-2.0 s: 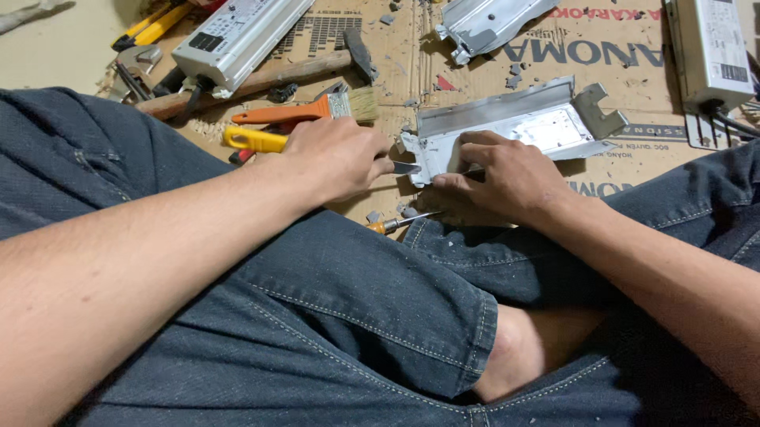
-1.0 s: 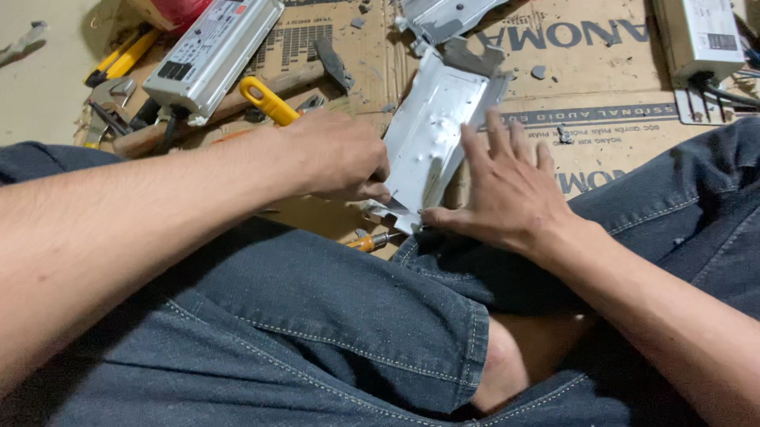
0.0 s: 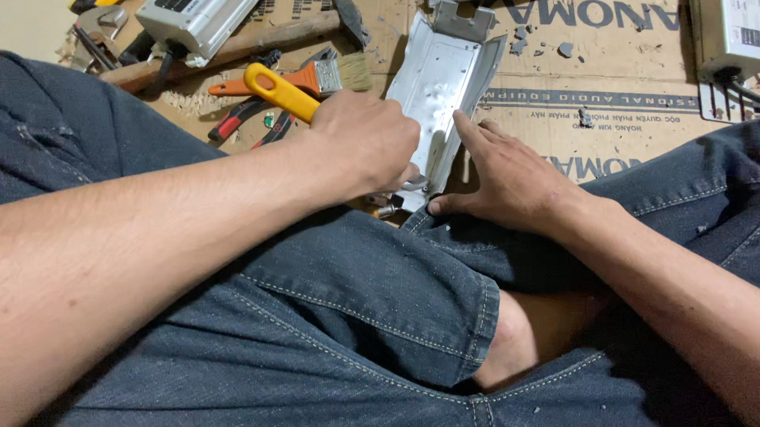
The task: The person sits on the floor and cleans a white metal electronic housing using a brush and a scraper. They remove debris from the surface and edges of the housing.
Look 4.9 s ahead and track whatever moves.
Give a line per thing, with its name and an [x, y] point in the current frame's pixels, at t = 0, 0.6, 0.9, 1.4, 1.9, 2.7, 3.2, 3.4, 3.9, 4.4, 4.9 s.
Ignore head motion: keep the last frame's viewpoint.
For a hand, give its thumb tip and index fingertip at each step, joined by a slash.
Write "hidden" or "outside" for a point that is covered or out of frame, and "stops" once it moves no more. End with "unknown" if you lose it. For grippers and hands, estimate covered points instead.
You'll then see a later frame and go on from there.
white metal housing: [439, 101] [450, 91] [453, 93] [452, 100] [453, 95] [503, 127] [505, 133] [507, 133] [505, 133] [503, 136] [484, 103]
yellow-handled scraper knife: [304, 108] [317, 115] [306, 109] [301, 80] [269, 103] [252, 100] [259, 115] [255, 109] [277, 76] [247, 73] [249, 115]
left hand: [419, 176]/[388, 153] [411, 156]/[393, 167] [393, 147]/[389, 152] [387, 158]/[376, 137] [359, 126]/[352, 134] [344, 104]/[332, 115] [339, 120]/[346, 131] [331, 122]/[337, 137] [358, 109]/[356, 124] [333, 115]/[326, 121] [358, 133]/[357, 147]
right hand: [428, 215]/[454, 108] [426, 206]/[451, 130] [442, 175]/[453, 137] [440, 168]/[446, 150] [431, 152]/[448, 145] [417, 176]/[445, 165] [427, 168]/[429, 146] [426, 168]/[429, 148] [425, 174]/[427, 151] [424, 149]/[440, 159] [453, 142]/[478, 88]

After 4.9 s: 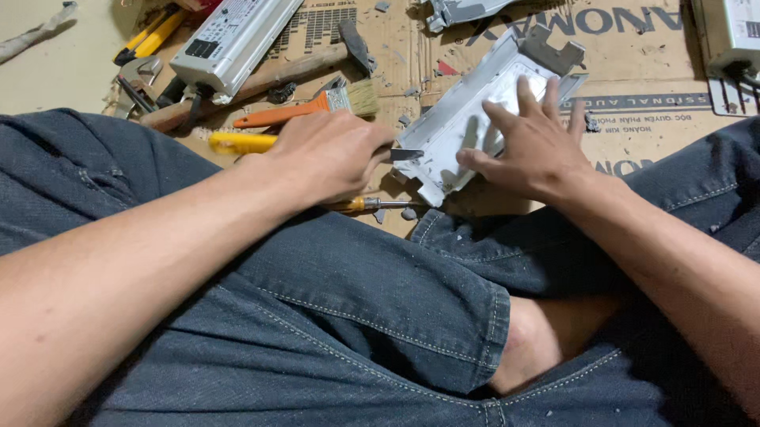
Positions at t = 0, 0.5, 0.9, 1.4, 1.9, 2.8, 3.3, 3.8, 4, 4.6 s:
yellow-handled scraper knife: [267, 144] [274, 133] [273, 135] [271, 141] [271, 135] [272, 140] [271, 143] [281, 142] [288, 138] [312, 96]
left hand: [366, 153]/[366, 166] [378, 170]/[361, 173] [380, 172]/[360, 170] [371, 169]/[354, 171] [372, 166]/[352, 168] [383, 177]/[363, 175] [373, 182]/[355, 179] [382, 172]/[364, 170] [381, 172]/[366, 171] [384, 151]/[365, 148]
right hand: [458, 155]/[480, 102] [421, 176]/[448, 119] [421, 180]/[446, 121] [422, 186]/[444, 121] [423, 184]/[445, 121] [422, 187]/[446, 122] [427, 188]/[445, 124] [426, 187]/[444, 123] [427, 185]/[445, 122] [456, 200]/[452, 187]

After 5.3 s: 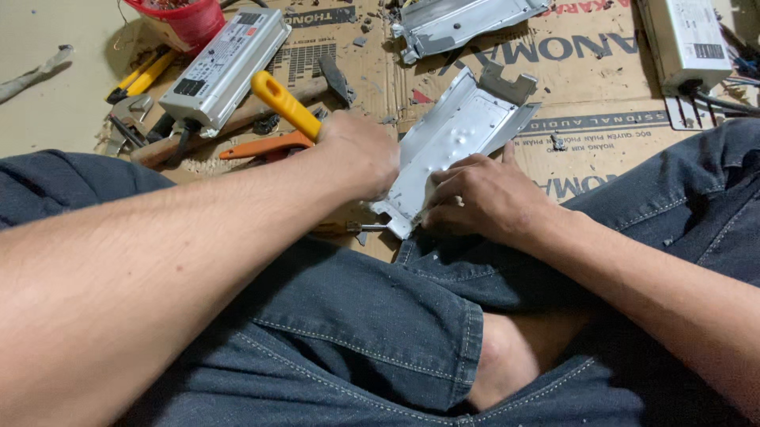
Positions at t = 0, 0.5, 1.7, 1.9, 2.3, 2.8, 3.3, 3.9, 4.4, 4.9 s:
white metal housing: [454, 147] [506, 156] [496, 153] stops
yellow-handled scraper knife: [309, 125] [193, 175] [263, 175] stops
left hand: [374, 169]/[368, 166] [298, 168]/[288, 164] [387, 179]/[379, 186] [404, 183]/[399, 191] [401, 171]/[401, 172] [402, 158]/[402, 158] [405, 149]/[403, 157] [406, 169]/[400, 166] [405, 160]/[402, 163] [399, 174]/[393, 182]
right hand: [423, 219]/[429, 213] [434, 178]/[448, 177] [412, 194]/[457, 122] [416, 192]/[456, 123] [419, 188]/[460, 123] [416, 186]/[460, 120] [409, 186]/[460, 123] [415, 189]/[458, 121] [414, 187]/[457, 121] [412, 194]/[453, 123]

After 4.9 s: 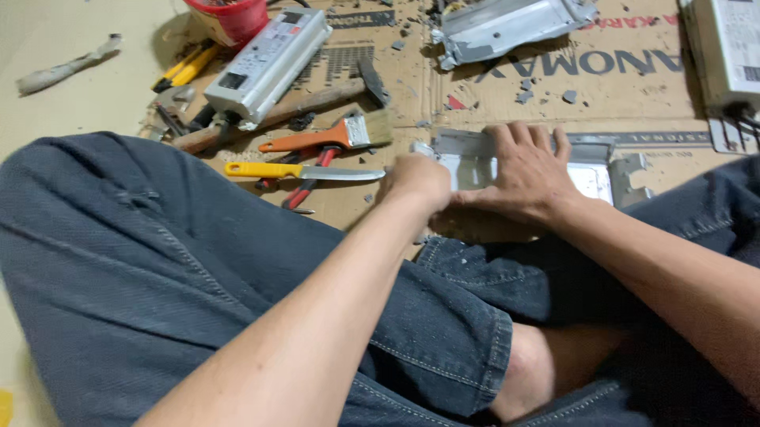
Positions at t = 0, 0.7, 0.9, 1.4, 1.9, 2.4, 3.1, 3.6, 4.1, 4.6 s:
left hand: [431, 180]/[423, 187] [428, 180]/[427, 190] [430, 165]/[433, 170] [427, 183]/[430, 187] [424, 178]/[428, 181] [420, 183]/[424, 182] [423, 186]/[425, 197] [429, 181]/[431, 189] [431, 161]/[430, 168] [466, 178]/[464, 189]
right hand: [442, 201]/[486, 133] [441, 199]/[486, 132] [440, 196]/[486, 131] [441, 199]/[485, 131] [440, 198]/[486, 131] [443, 199]/[485, 131] [441, 198]/[486, 130] [442, 198]/[488, 131] [445, 195]/[486, 128] [458, 186]/[486, 128]

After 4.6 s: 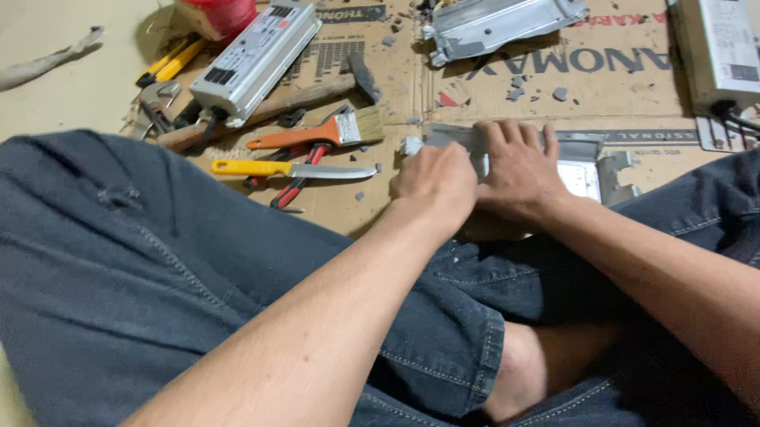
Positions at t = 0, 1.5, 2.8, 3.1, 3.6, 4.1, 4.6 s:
left hand: [458, 176]/[457, 187] [415, 176]/[418, 162] [433, 176]/[439, 180] [416, 174]/[428, 182] [407, 183]/[410, 190] [432, 194]/[424, 197] [433, 185]/[431, 192]
right hand: [451, 184]/[478, 126] [440, 192]/[480, 128] [450, 200]/[476, 129] [439, 203]/[473, 134] [434, 205]/[472, 136] [435, 208]/[471, 135] [447, 208]/[472, 134]

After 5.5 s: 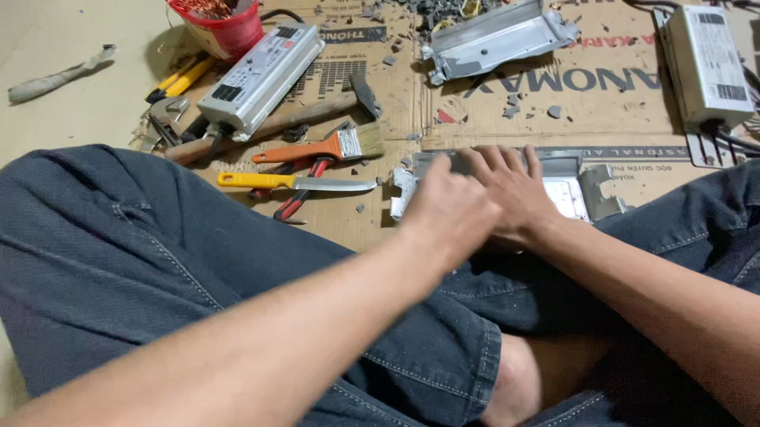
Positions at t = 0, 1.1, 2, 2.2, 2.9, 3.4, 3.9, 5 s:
white metal housing: [508, 190] [517, 172] [514, 183] [510, 184] [505, 188] stops
yellow-handled scraper knife: [296, 183] [296, 183] [268, 151] [307, 132] [342, 124] [340, 108] [370, 103] [366, 115]
orange-handled screwdriver: hidden [382, 194] [332, 226] [332, 226] [332, 226] [332, 226] [332, 226] hidden
left hand: [480, 209]/[476, 218] [373, 213]/[372, 210] [337, 186]/[358, 168] [391, 167]/[362, 177] [403, 169]/[386, 175] [389, 153]/[374, 167] [402, 168]/[377, 161] [406, 172]/[397, 172]
right hand: [451, 215]/[461, 151] [449, 216]/[472, 137] [434, 228]/[452, 147] [440, 236]/[443, 151] [425, 237]/[438, 155] [428, 238]/[440, 157] [433, 242]/[435, 153] [422, 238]/[438, 158]

